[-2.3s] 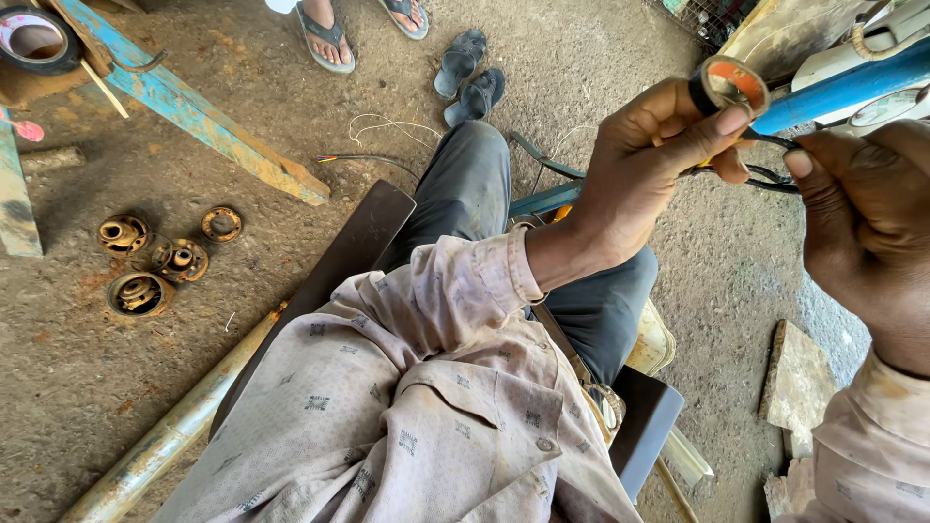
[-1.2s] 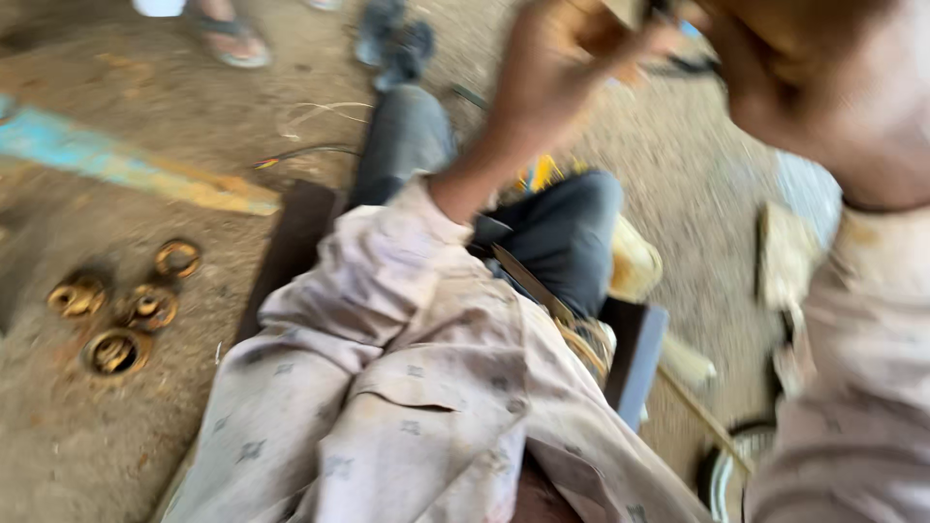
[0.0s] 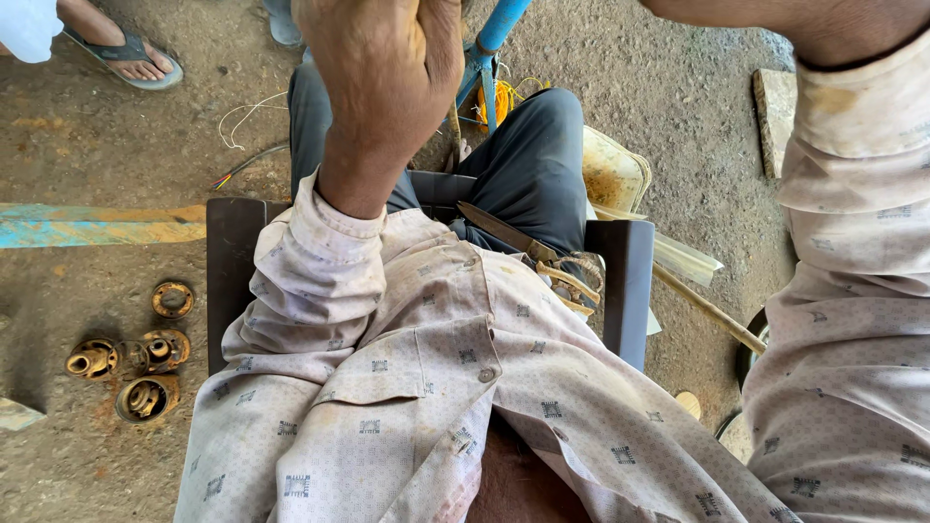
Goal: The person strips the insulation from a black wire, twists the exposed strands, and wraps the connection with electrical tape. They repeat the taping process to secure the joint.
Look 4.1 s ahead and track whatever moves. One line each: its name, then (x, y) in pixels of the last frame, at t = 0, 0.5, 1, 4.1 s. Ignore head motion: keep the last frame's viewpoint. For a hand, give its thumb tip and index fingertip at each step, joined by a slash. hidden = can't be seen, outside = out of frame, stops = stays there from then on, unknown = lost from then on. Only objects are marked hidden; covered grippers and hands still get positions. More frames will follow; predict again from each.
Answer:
black electrical tape roll with orange core: hidden hidden outside (636, 156)
cable with spliced black wires: hidden hidden outside (617, 104)

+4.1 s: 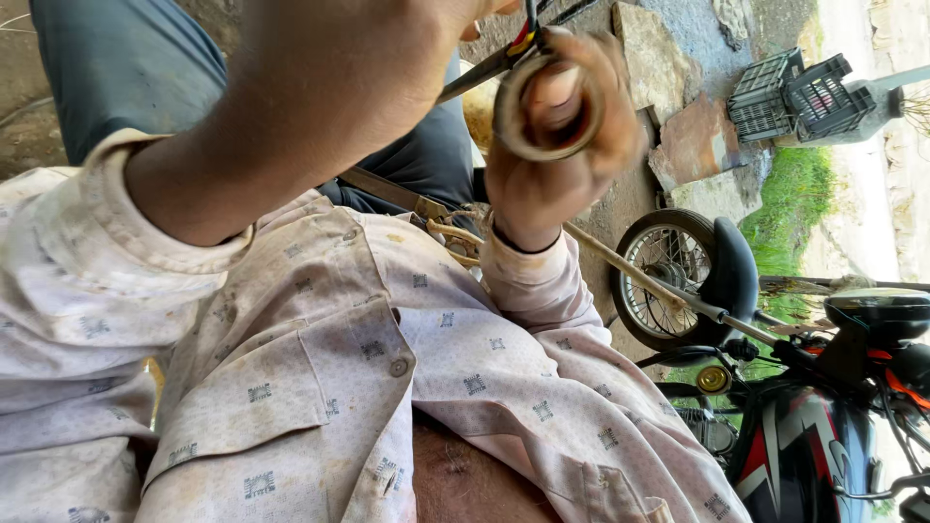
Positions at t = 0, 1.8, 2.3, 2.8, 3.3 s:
black electrical tape roll with orange core: (549, 106) (449, 54) outside outside (480, 47)
cable with spliced black wires: (523, 38) (467, 122) (486, 59) outside (522, 7)
left hand: (450, 8)/outside (413, 70)/(396, 56) outside outside outside
right hand: (547, 95)/(561, 42) (486, 58)/(467, 57) (493, 26)/(495, 69) (501, 14)/(490, 23) (505, 42)/(545, 38)

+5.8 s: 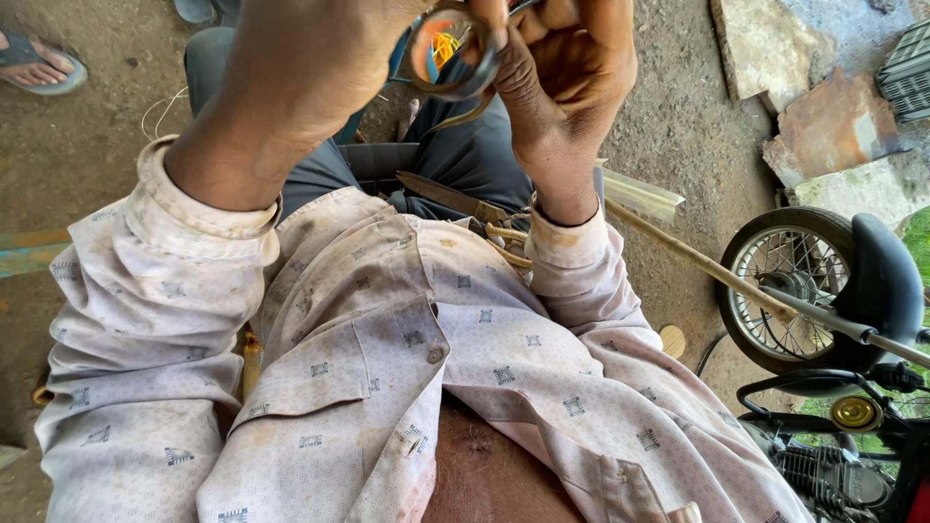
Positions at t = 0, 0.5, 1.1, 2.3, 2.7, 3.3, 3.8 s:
black electrical tape roll with orange core: hidden hidden (463, 57) hidden hidden (550, 43) (571, 28)
cable with spliced black wires: (480, 105) (483, 116) (477, 132) (497, 136) (515, 75) outside outside
right hand: (490, 36)/outside (501, 35)/(550, 14) (491, 46)/(529, 38) (515, 82)/(524, 88) (520, 59)/(542, 71) (513, 25)/(516, 28) (547, 31)/(544, 60)

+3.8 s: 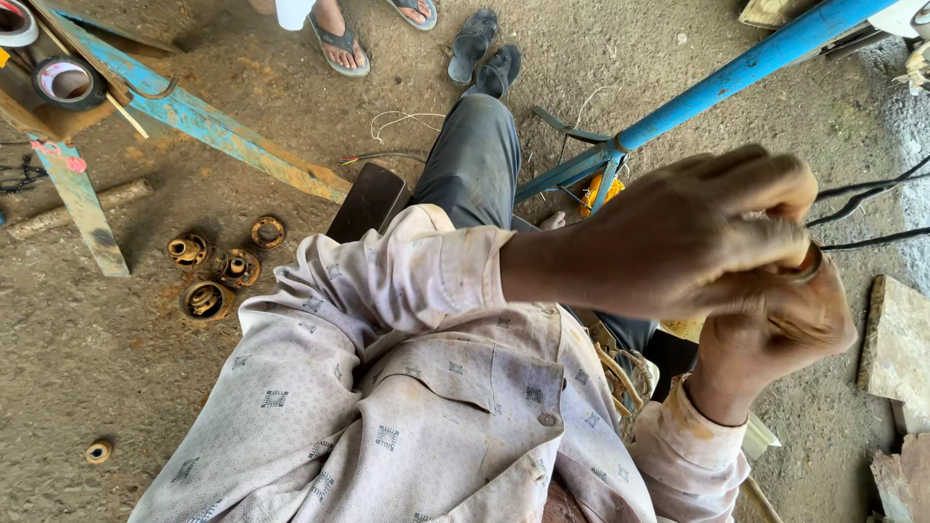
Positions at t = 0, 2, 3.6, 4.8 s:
black electrical tape roll with orange core: (798, 261) (736, 276) hidden (858, 264)
cable with spliced black wires: (831, 218) (669, 287) hidden outside
right hand: (767, 249)/(747, 266) (710, 278)/(702, 271) (728, 266)/(719, 269) (815, 224)/(803, 247)

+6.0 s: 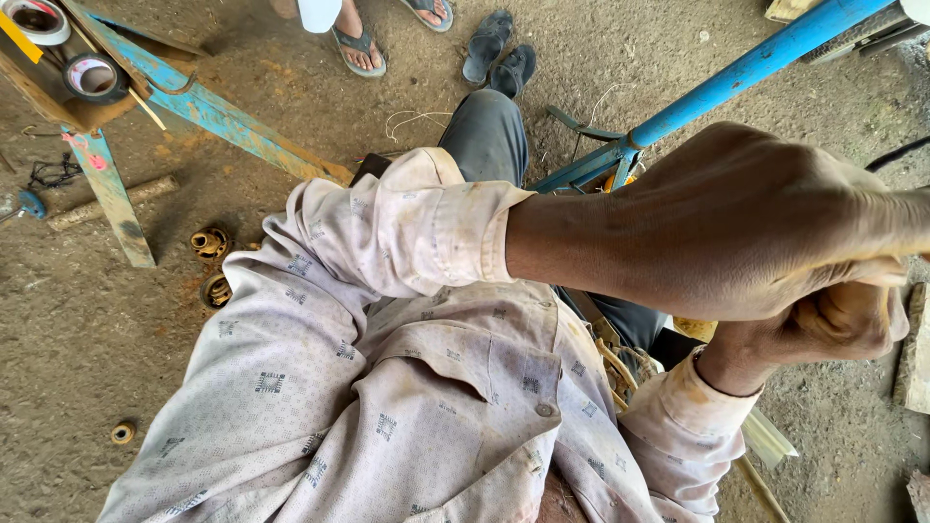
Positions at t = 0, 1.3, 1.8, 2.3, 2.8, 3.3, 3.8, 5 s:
cable with spliced black wires: (889, 157) hidden (703, 288) (702, 288) (697, 285) (691, 280) hidden (683, 273)
right hand: (812, 223)/(794, 266) (778, 226)/(750, 238) (754, 251)/(731, 267) (766, 232)/(756, 234) (758, 239)/(775, 234) (754, 234)/(743, 244) (734, 242)/(750, 234) (756, 242)/(748, 257)

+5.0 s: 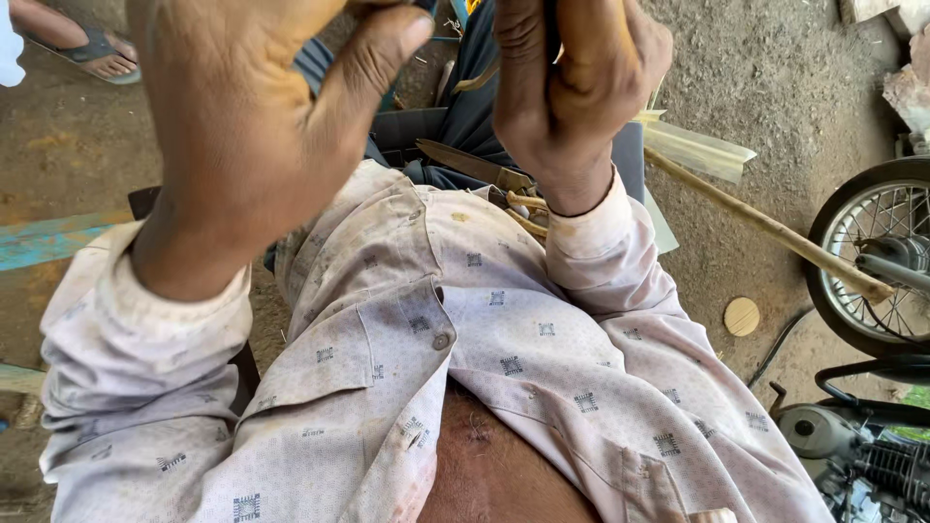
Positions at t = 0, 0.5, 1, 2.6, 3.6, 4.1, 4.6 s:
cable with spliced black wires: (480, 80) (477, 93) outside hidden (507, 67) outside hidden
right hand: outside/(530, 9) outside/(494, 32) outside outside outside outside outside

